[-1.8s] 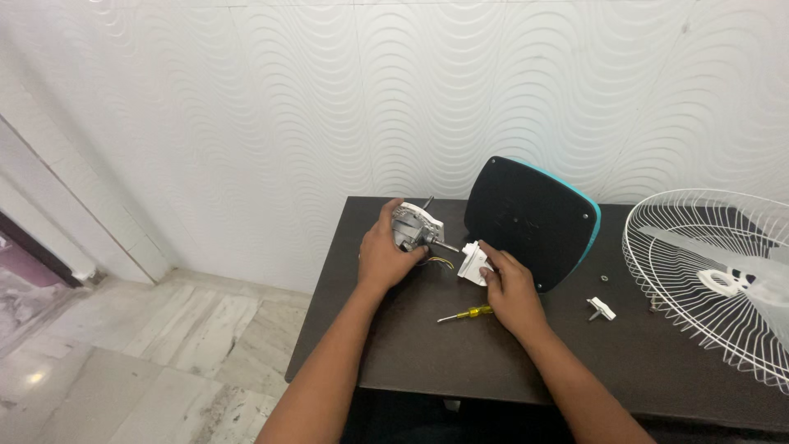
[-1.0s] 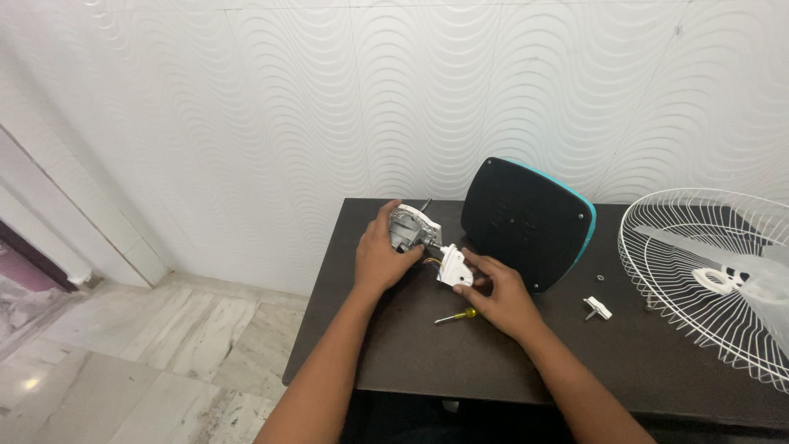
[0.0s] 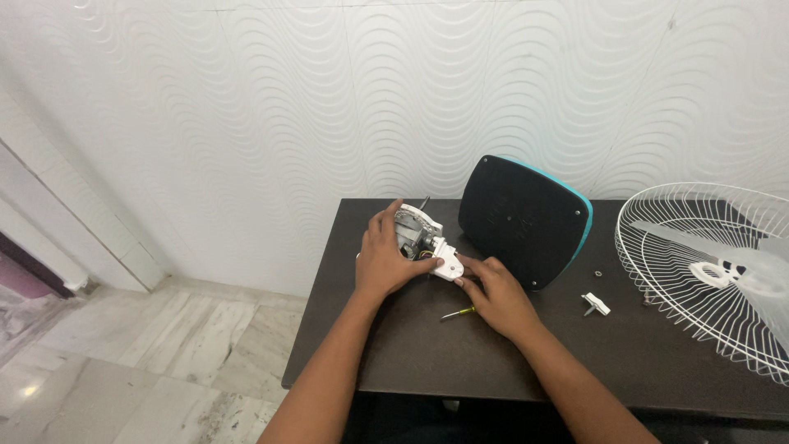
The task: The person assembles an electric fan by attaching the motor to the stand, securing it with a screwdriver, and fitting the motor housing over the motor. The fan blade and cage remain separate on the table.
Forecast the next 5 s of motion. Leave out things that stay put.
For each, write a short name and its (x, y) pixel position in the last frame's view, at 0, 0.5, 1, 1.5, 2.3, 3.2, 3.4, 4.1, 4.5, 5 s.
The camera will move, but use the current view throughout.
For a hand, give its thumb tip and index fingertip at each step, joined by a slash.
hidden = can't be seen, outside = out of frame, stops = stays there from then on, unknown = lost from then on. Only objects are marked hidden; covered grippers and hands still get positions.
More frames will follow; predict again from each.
white plastic neck bracket: (446, 260) (444, 262) (444, 260) (447, 244) (443, 251) stops
turquoise fan stand: (524, 221) (524, 221) (523, 222) (512, 223) (527, 243) (529, 251) (529, 247) (517, 243) stops
yellow screwdriver: (466, 312) (466, 312) (466, 312) (466, 312) (466, 312) (466, 312) (466, 312) (459, 322) (504, 261) (732, 275)
left hand: (440, 265)/(396, 200) (436, 264)/(397, 202) (437, 260)/(393, 202) (417, 229)/(384, 199) (414, 231)/(384, 201) (409, 228)/(378, 202) stops
right hand: (459, 282)/(459, 256) (464, 276)/(464, 262) (550, 211)/(603, 163) (531, 227)/(557, 199) (563, 325)/(559, 301) (579, 339)/(549, 303) (581, 326)/(548, 297) (464, 319)/(465, 308) (508, 255)/(498, 251) (734, 288)/(742, 268)

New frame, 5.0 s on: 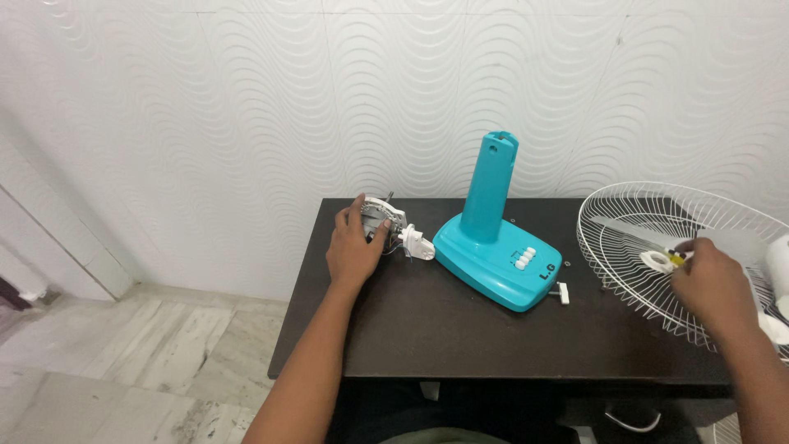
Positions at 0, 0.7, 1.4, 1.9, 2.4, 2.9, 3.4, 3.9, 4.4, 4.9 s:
metal fan motor: (380, 221) (380, 226) (377, 222) (390, 231) (381, 229) (384, 231) (368, 226) (359, 225) stops
white plastic neck bracket: (417, 244) (418, 245) (409, 250) (413, 264) (413, 260) (413, 261) (397, 241) stops
turquoise fan stand: (491, 238) (491, 238) (491, 238) (491, 238) (491, 238) (489, 231) (488, 223) (486, 214) (509, 206) (511, 220)
yellow screwdriver: (677, 259) (640, 291) stops
left hand: (388, 223)/(360, 196) (386, 227)/(359, 199) (402, 236)/(360, 199) (424, 276)/(397, 201) (428, 276)/(425, 226) (403, 281)/(419, 237) (396, 265)/(401, 226) (388, 258)/(389, 221) stops
right hand: (681, 273)/(687, 254) (508, 273)/(508, 261) (427, 280)/(419, 259) (433, 282)/(414, 263) (480, 199)/(529, 166) (471, 191)/(490, 175) (447, 179)/(478, 169) (438, 191)/(450, 143) (452, 248)/(422, 213) (452, 260)/(425, 224)

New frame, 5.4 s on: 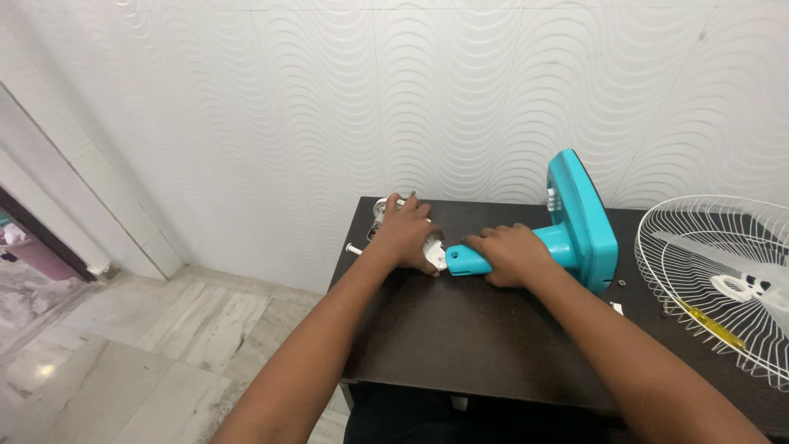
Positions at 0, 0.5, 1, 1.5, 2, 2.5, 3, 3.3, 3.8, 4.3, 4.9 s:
metal fan motor: (394, 224) (391, 226) (398, 226) (387, 228) (390, 244) stops
white plastic neck bracket: (435, 254) (439, 237) (450, 254) (435, 240) (450, 248) (454, 259) stops
turquoise fan stand: (558, 241) (573, 239) (572, 243) (567, 240) (578, 240) (573, 238) stops
left hand: (431, 279)/(438, 240) (446, 260)/(437, 229) (439, 276)/(441, 241) (439, 270)/(435, 230) (458, 276)/(443, 240) (455, 277)/(457, 230) (452, 271)/(462, 234) (460, 287)/(459, 236) (455, 274)/(456, 236) stops
right hand: (493, 273)/(466, 242) (497, 270)/(471, 230) (506, 276)/(478, 246) (494, 271)/(467, 229) (509, 276)/(479, 234) (501, 261)/(473, 232) (502, 258)/(474, 229) (500, 261)/(473, 231) (496, 266)/(469, 222) (659, 346)/(668, 331) (642, 331)/(666, 304)

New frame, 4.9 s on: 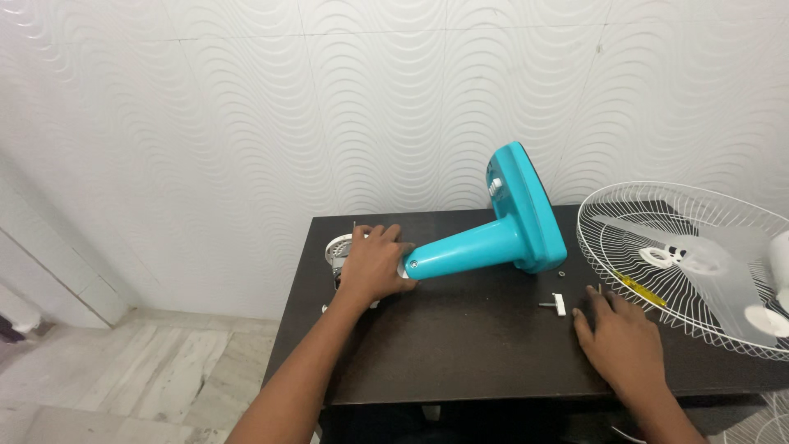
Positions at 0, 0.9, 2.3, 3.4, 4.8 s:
turquoise fan stand: (504, 234) (504, 234) (510, 242) (496, 241) (485, 237)
metal bolt: (600, 290) (604, 238) (572, 269) (560, 262) (468, 281)
left hand: (411, 286)/(410, 248) (414, 283)/(413, 246) (404, 290)/(405, 241) (394, 288)/(394, 241) (395, 290)/(395, 250)
right hand: (577, 313)/(594, 286) (601, 245)/(593, 242) (527, 275)/(566, 268) (516, 270)/(556, 261) (449, 296)/(469, 276)

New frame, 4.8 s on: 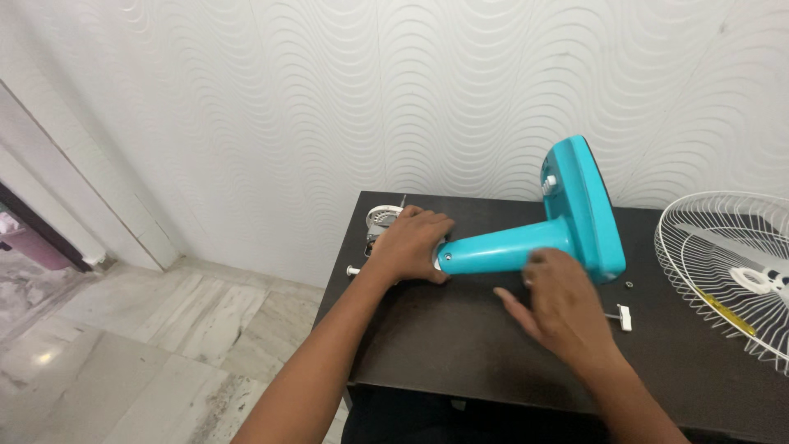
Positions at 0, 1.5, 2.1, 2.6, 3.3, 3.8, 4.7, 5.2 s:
turquoise fan stand: (555, 237) (564, 246) (562, 244) (570, 241) stops
metal bolt: (528, 282) hidden hidden (456, 247) hidden hidden (461, 257) (461, 257)
right hand: (503, 296)/(530, 277) (468, 280)/(479, 245) (455, 260)/(478, 240) (460, 251)/(467, 238) (458, 265)/(449, 260) (453, 276)/(464, 267) (544, 319)/(554, 316) (641, 300)/(643, 286)

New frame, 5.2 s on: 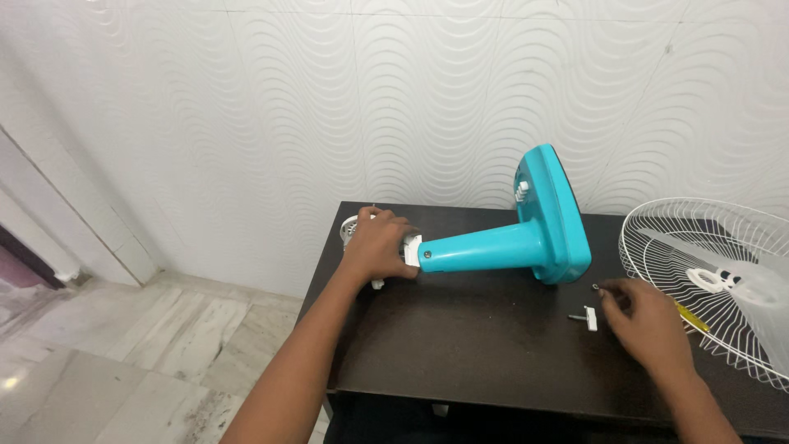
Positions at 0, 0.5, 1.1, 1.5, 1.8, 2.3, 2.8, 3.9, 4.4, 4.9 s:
white plastic neck bracket: (412, 250) (412, 251) (421, 255) stops
yellow screwdriver: (690, 317) (678, 307) (710, 227) (477, 246) (450, 241) (443, 240) (446, 255) (445, 236) (477, 258) (670, 344)
left hand: (413, 277)/(418, 235) (411, 277)/(415, 235) (424, 282)/(425, 238) stops
right hand: (604, 297)/(606, 284) (695, 300)/(698, 296) (709, 240)/(723, 238) (478, 245)/(479, 231) (455, 237)/(457, 223) (437, 240)/(449, 215) (449, 233)/(474, 238) (457, 232)/(454, 221) (495, 247)/(516, 270) (679, 356)/(690, 356)

